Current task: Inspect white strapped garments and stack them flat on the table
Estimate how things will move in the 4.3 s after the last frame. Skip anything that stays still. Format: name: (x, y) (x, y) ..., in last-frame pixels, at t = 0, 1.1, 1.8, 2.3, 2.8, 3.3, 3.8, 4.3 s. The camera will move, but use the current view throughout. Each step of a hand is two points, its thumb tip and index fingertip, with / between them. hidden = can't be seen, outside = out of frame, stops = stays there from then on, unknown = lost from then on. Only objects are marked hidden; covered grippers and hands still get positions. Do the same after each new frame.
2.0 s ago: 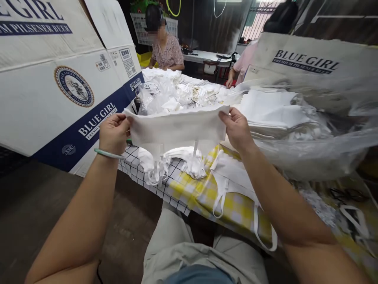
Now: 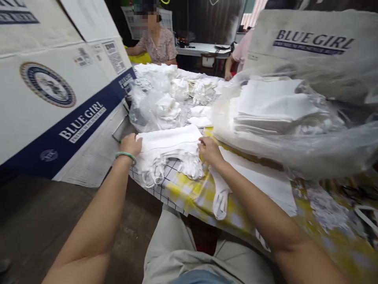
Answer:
white strapped garment: (169, 144) (165, 143) (129, 120) outside (251, 181) (244, 178) (256, 178) (256, 178)
white strapped garment: hidden hidden hidden (157, 143) (157, 143) (157, 143) (157, 143) (169, 147)
right hand: (201, 144)/(200, 142) (188, 125)/(187, 125) (145, 50)/(150, 58) unknown

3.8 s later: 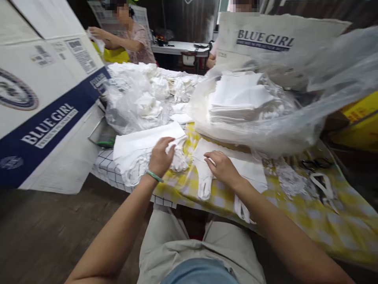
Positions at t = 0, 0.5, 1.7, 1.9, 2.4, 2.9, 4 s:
white strapped garment: (145, 142) (152, 145) (155, 143) (152, 143) (152, 143) (151, 144) (166, 139)
left hand: (173, 144)/(176, 138) (122, 142)/(117, 139) (120, 136)/(120, 139) (114, 133)/(114, 136) (119, 132)/(113, 131) (119, 135)/(121, 137) (149, 144)/(142, 116)
right hand: (207, 158)/(204, 156) (174, 125)/(175, 124) (172, 122)/(173, 122) (172, 121)/(173, 122) (165, 122)/(171, 120) (171, 111)/(176, 108) (159, 116)/(166, 119)

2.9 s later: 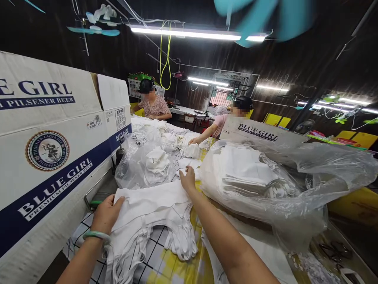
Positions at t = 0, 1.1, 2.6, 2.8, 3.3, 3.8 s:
white strapped garment: (152, 205) (196, 226) (191, 146) hidden hidden hidden
white strapped garment: hidden (141, 214) (141, 214) (141, 214) (146, 209) (149, 211)
left hand: (125, 196)/(124, 198) (187, 235)/(177, 193) (160, 228)/(160, 217) (118, 217)/(115, 213) (107, 209)/(109, 211) (118, 202)/(112, 203)
right hand: (182, 171)/(186, 167) (210, 208)/(209, 205) (192, 137)/(194, 138) unknown

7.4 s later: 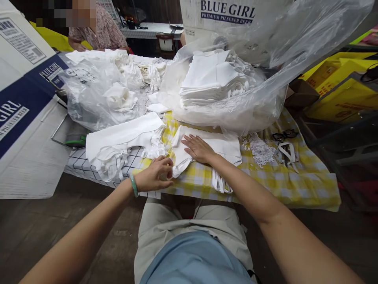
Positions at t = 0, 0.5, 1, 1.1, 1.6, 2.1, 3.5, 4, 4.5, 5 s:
white strapped garment: (124, 136) (124, 136) (124, 136) (124, 136) (139, 135) (142, 140) (130, 142) (88, 92) (186, 145) (204, 148)
left hand: (173, 181)/(168, 179) (175, 166)/(171, 164) (175, 180)/(175, 176) (173, 184)/(176, 177) (83, 141)/(83, 141) (83, 139)/(86, 138) (74, 141)/(72, 143) outside (96, 141)/(104, 141) (181, 137)/(177, 137)
right hand: (184, 150)/(181, 141) (184, 149)/(182, 141) (184, 149)/(181, 141) (184, 149)/(181, 141) (161, 124)/(159, 126) (151, 115)/(152, 113) (140, 119)/(141, 117) (95, 38)/(105, 34) (272, 125)/(271, 119) (235, 142)/(236, 141)

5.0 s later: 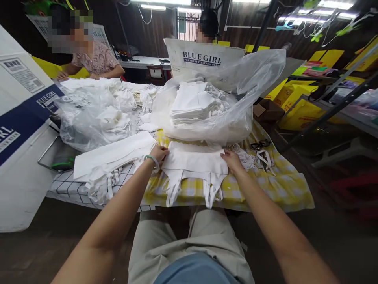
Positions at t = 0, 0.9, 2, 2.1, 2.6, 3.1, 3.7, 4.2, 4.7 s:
white strapped garment: (113, 156) (113, 156) (112, 153) (113, 154) (118, 156) (116, 155) (98, 129) (197, 171) (195, 161)
left hand: (172, 152)/(168, 152) (183, 157)/(182, 149) (100, 160)/(99, 152) (93, 159)/(97, 155) (80, 161)/(77, 164) (75, 157)/(73, 160) outside (156, 153)/(154, 154) (171, 151)/(169, 148)
right hand: (219, 153)/(221, 152) (210, 159)/(213, 154) (115, 145)/(118, 147) (119, 148)/(118, 148) (139, 135)/(143, 136) (138, 137)/(142, 136) (127, 85)/(137, 88) (240, 158)/(236, 154) (221, 154)/(220, 152)

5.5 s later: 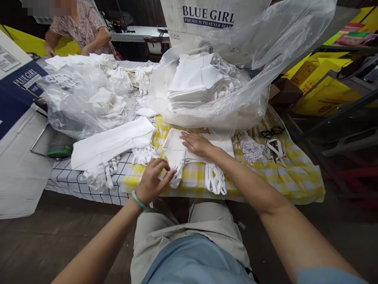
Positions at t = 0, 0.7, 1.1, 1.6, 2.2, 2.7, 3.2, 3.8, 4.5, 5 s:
white strapped garment: (198, 148) (200, 143) (191, 149) (186, 148) (101, 121) (101, 121) (101, 121) (101, 121) hidden hidden
white strapped garment: (112, 143) (112, 143) (112, 143) (112, 143) (121, 143) (120, 145) (123, 145) (114, 140) (176, 133) (197, 148)
left hand: (176, 170)/(171, 172) (159, 166)/(156, 174) (170, 176)/(168, 174) (166, 186)/(165, 187) (75, 151)/(71, 156) (73, 145)/(69, 145) (79, 143)/(71, 144) (58, 135)/(57, 140) (76, 122)/(73, 121) (176, 134)/(173, 135)

